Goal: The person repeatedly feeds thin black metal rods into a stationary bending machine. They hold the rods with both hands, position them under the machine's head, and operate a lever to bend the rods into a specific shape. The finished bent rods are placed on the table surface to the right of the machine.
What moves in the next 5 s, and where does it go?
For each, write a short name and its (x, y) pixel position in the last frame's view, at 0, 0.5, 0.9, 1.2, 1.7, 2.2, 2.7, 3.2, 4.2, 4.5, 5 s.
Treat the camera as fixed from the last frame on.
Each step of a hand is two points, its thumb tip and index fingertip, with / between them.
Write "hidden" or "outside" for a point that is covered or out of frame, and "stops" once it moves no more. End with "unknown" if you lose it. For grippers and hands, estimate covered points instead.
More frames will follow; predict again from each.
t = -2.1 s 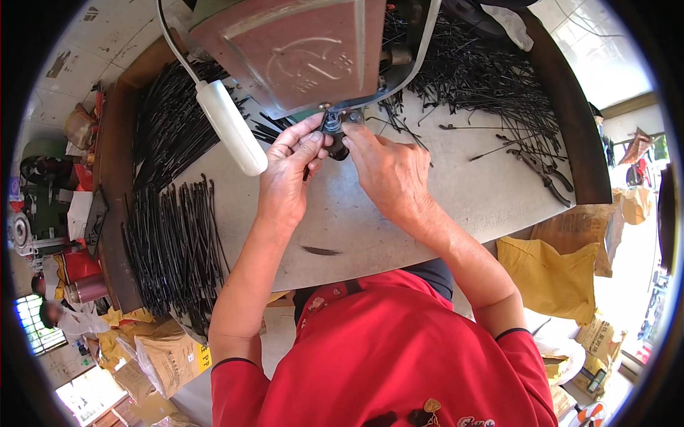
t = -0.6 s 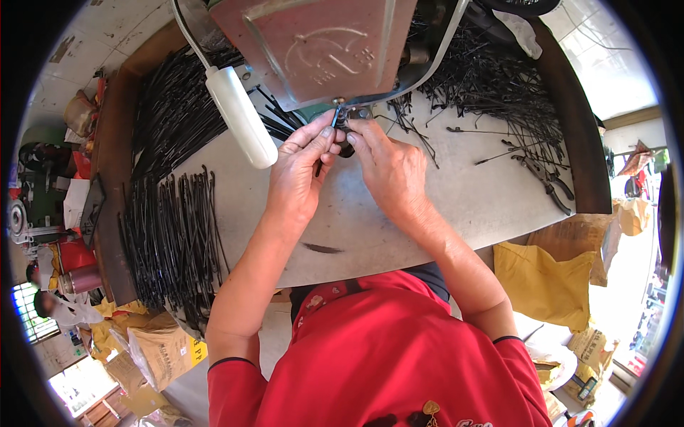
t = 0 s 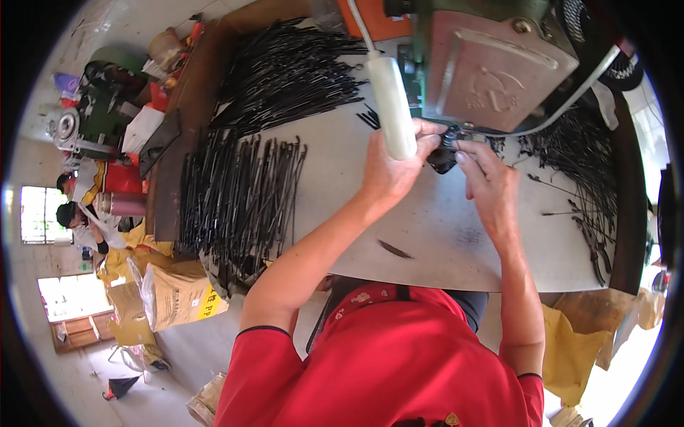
short black metal rod: (448, 169) (463, 182) (491, 204) (471, 222) (471, 204) (458, 172) (459, 171) (464, 168) (463, 162) (456, 163) (468, 152)
thin hooked wire: hidden (465, 166) (486, 194) (457, 213) (463, 174) hidden hidden hidden hidden hidden hidden
folded black metal rib: hidden hidden hidden hidden hidden (413, 191) (412, 185) (402, 183) (431, 200) (433, 200) (432, 151)
left hand: (436, 140)/(438, 129) (442, 168)/(436, 167) (362, 171)/(368, 162) (251, 131)/(254, 121) (361, 112)/(369, 88) (437, 144)/(435, 132) (437, 142)/(439, 132) (439, 137)/(432, 131) (439, 172)/(435, 162) (441, 197)/(437, 180) (399, 155)/(396, 144)
right hand: (461, 158)/(459, 149) (490, 185)/(484, 164) (496, 198)/(495, 190) (463, 214)/(462, 207) (468, 178)/(457, 180) (458, 148)/(447, 149) (458, 146)/(447, 146) (455, 144)/(449, 149) (455, 146)/(449, 152) (443, 160)/(438, 151) (490, 144)/(474, 147)

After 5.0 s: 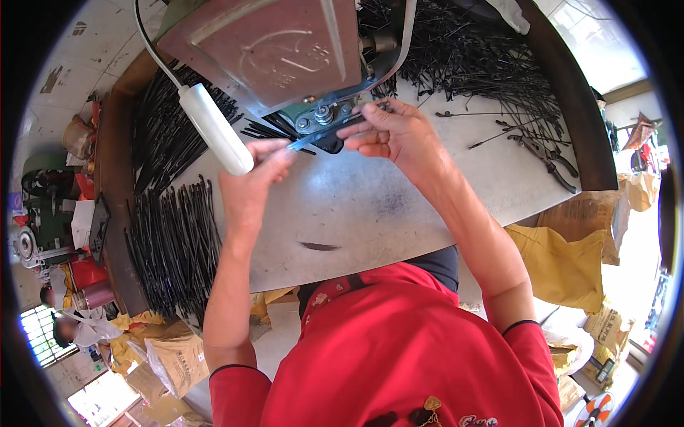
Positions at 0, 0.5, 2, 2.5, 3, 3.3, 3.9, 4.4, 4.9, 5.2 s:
short black metal rod: (353, 121) (352, 107) (362, 107) hidden hidden hidden hidden hidden hidden hidden
folded black metal rib: (315, 137) (299, 124) (323, 106) (291, 192) (309, 186) (310, 184) (312, 184) (311, 184) (308, 185) (331, 194)
long thin black tipped rod: (493, 138) (493, 138) (493, 138) (471, 125) (364, 194) (362, 192) (368, 188) (365, 186) (389, 179) (378, 190)
left hand: (286, 155)/(282, 145) (285, 122)/(275, 122) (269, 114)/(268, 109) (270, 130)/(276, 126) (314, 118)/(313, 117) (316, 119)/(315, 116) (318, 115)/(315, 112) (317, 115)/(315, 111) (318, 118)/(314, 118) (325, 136)/(315, 140)
right hand: (371, 103)/(360, 112) (387, 93)/(367, 100) (377, 98)/(364, 102) (482, 134)/(473, 122) (334, 126)/(336, 136) (333, 122)/(333, 131) (334, 117)/(330, 124) (332, 119)/(328, 126) (331, 114)/(335, 125) (347, 135)/(339, 142)

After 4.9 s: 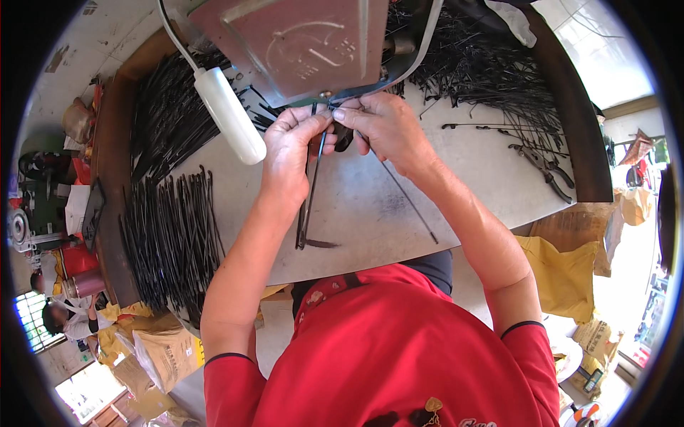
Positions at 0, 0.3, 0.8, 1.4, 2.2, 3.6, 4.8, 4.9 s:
folded black metal rib: (312, 181) (337, 191) (339, 187) (352, 176) (350, 172) (351, 175) hidden hidden
long thin black tipped rod: (394, 179) (383, 189) (394, 183) (379, 175) (379, 175) (381, 181) hidden hidden
left hand: (327, 115)/(323, 114) (333, 133)/(323, 137) (340, 127)/(321, 132) (339, 121)/(322, 127) (334, 115)/(319, 124) (333, 115)/(315, 125) (270, 162)/(269, 156) (272, 164)/(270, 158)
right hand: (340, 112)/(343, 123) (356, 134)/(346, 140) (359, 130)/(352, 139) (352, 125)/(344, 133) (348, 119)/(337, 126) (349, 121)/(340, 132) (408, 152)/(408, 150) (406, 150)/(407, 146)

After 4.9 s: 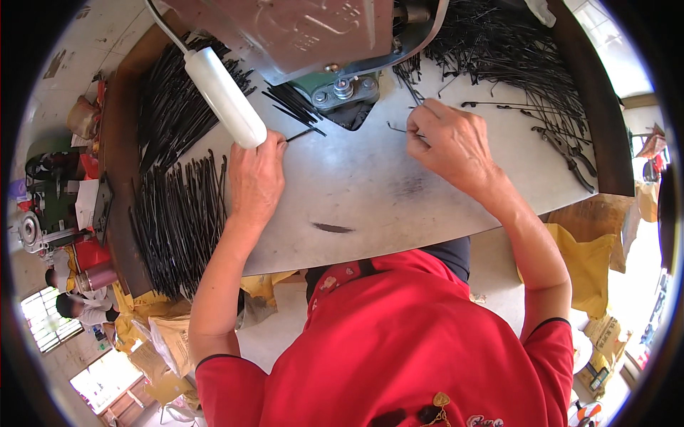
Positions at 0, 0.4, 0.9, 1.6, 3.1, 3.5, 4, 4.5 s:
folded black metal rib: hidden hidden (186, 220) (216, 223) (216, 223) (216, 223) hidden hidden
short black metal rod: (286, 140) hidden hidden (328, 122) (329, 123) (340, 128) (355, 135) (412, 166)
thin hooked wire: (406, 131) (415, 146) (425, 165) (401, 112) (399, 111) hidden hidden hidden
left hand: (280, 146)/(278, 140) (308, 156)/(307, 143) (203, 206)/(200, 201) (334, 106)/(331, 91) (335, 101)/(335, 87) (332, 102)/(335, 89) (350, 111)/(350, 107) (248, 135)/(251, 116)
right hand: (421, 128)/(423, 124) (413, 129)/(409, 128) (441, 155)/(443, 151) (367, 121)/(369, 109) (373, 119)/(367, 104) (366, 117)/(369, 109) (372, 122)/(364, 111) (411, 164)/(399, 122)

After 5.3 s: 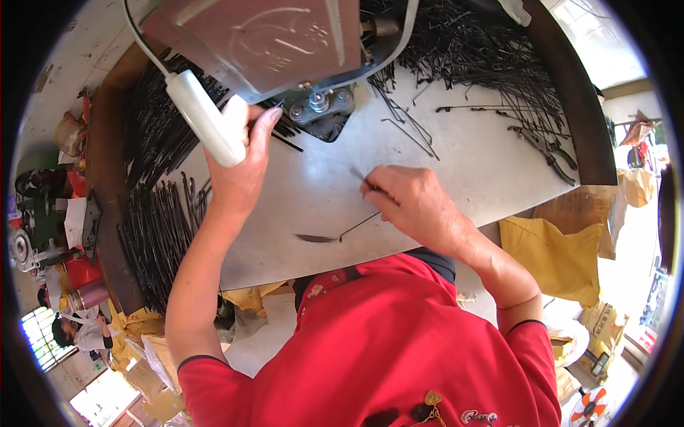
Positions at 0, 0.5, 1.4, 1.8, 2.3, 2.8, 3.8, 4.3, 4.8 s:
short black metal rod: (376, 190) (366, 169) (345, 129) (341, 133) (350, 125) (328, 131) (356, 95) (354, 96) (359, 91)
folded black metal rib: hidden (257, 197) (303, 169) (304, 167) (294, 174) (329, 186) (290, 108) (288, 112) (294, 102)
left hand: (274, 113)/(266, 115) (256, 150)/(257, 137) (311, 113)/(311, 101) (310, 112)/(311, 100) (312, 108)/(303, 101) (324, 162)/(321, 147) (278, 110)/(265, 109) (280, 109)/(271, 109) (284, 102)/(271, 100)
right hand: (375, 195)/(376, 190) (411, 257)/(415, 252) (340, 128)/(332, 128) (335, 130)/(331, 128) (338, 118)/(338, 127) (320, 136)/(321, 126) (379, 90)/(366, 91) (378, 90)/(363, 87) (377, 80)/(361, 84)

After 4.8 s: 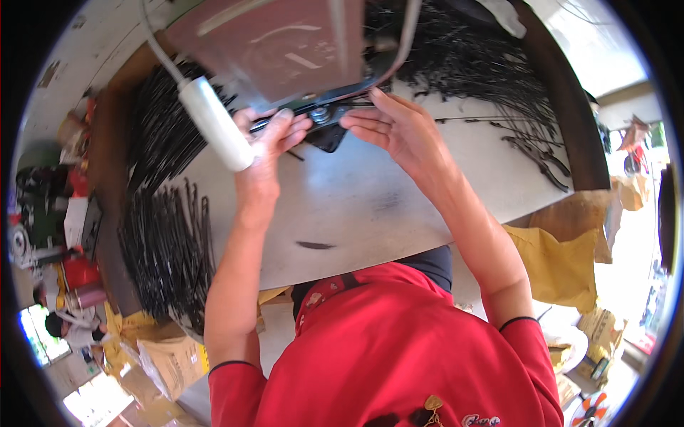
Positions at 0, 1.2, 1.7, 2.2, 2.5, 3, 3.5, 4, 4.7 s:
folded black metal rib: (294, 113) (280, 188) (303, 187) (305, 182) (305, 182) (307, 181) (301, 183) (327, 191) (337, 177)
long thin black tipped rod: (476, 120) hidden hidden (362, 192) (360, 191) (362, 189) (372, 186) (373, 188) (373, 170)
left hand: (284, 113)/(272, 111) (256, 137)/(262, 131) (307, 128)/(305, 123) (309, 119)/(309, 114) (310, 117)/(310, 113) (312, 115)/(309, 110) (311, 115)/(309, 112) (322, 134)/(310, 139) (320, 118)/(306, 125)
right hand: (373, 92)/(358, 96) (455, 147)/(440, 127) (365, 154)/(364, 144) (331, 122)/(331, 132) (329, 119)/(326, 129) (330, 116)/(324, 124) (325, 113)/(324, 123) (340, 130)/(331, 137) (336, 117)/(327, 128)

